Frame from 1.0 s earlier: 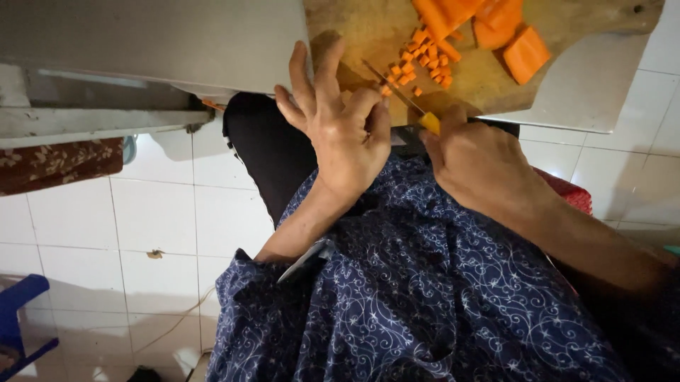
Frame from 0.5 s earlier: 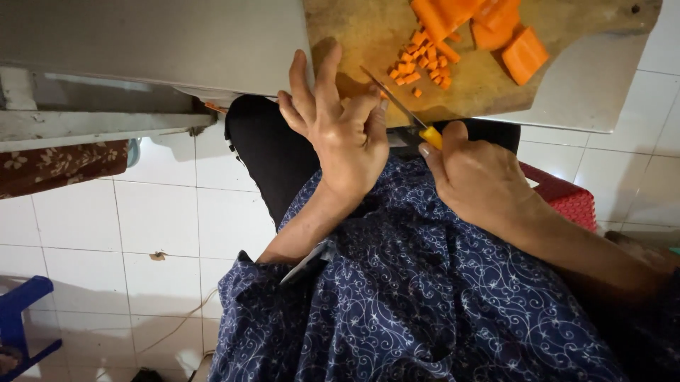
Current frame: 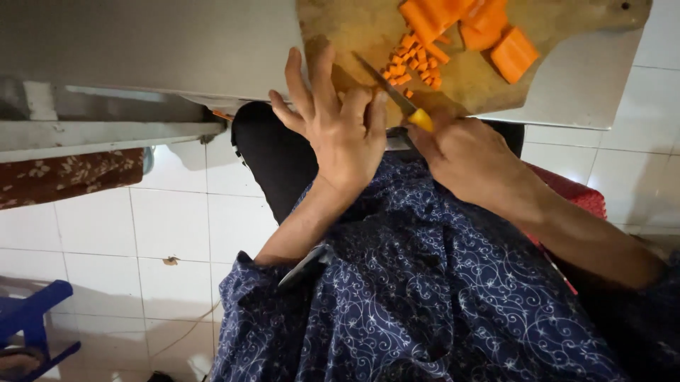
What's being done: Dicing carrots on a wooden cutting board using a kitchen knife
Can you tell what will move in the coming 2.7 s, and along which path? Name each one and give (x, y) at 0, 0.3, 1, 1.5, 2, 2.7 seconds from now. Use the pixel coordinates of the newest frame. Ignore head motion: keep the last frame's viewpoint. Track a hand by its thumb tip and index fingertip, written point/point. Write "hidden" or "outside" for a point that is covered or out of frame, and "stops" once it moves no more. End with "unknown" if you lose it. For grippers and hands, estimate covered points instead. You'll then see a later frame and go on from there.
yellow-handled kitchen knife: (401, 100) (461, 87) (479, 82) (475, 87) (410, 130) (437, 88)
bunch of thin carrot sticks: (437, 52) (437, 52) (427, 41) (429, 46) (359, 18) (389, 80)
pile of diced carrot: (413, 64) (413, 64) (413, 64) (413, 64) (413, 64) (428, 46)
left hand: (379, 87)/(367, 108) (403, 42)/(403, 21) (411, 31)/(428, 7) (415, 60)/(409, 29) (348, 40)/(339, 34) (389, 98)/(370, 94)
right hand: (415, 133)/(418, 111) (470, 130)/(480, 129) (486, 118)/(501, 114) (486, 122)/(499, 104) (431, 159)/(443, 165) (452, 123)/(463, 113)

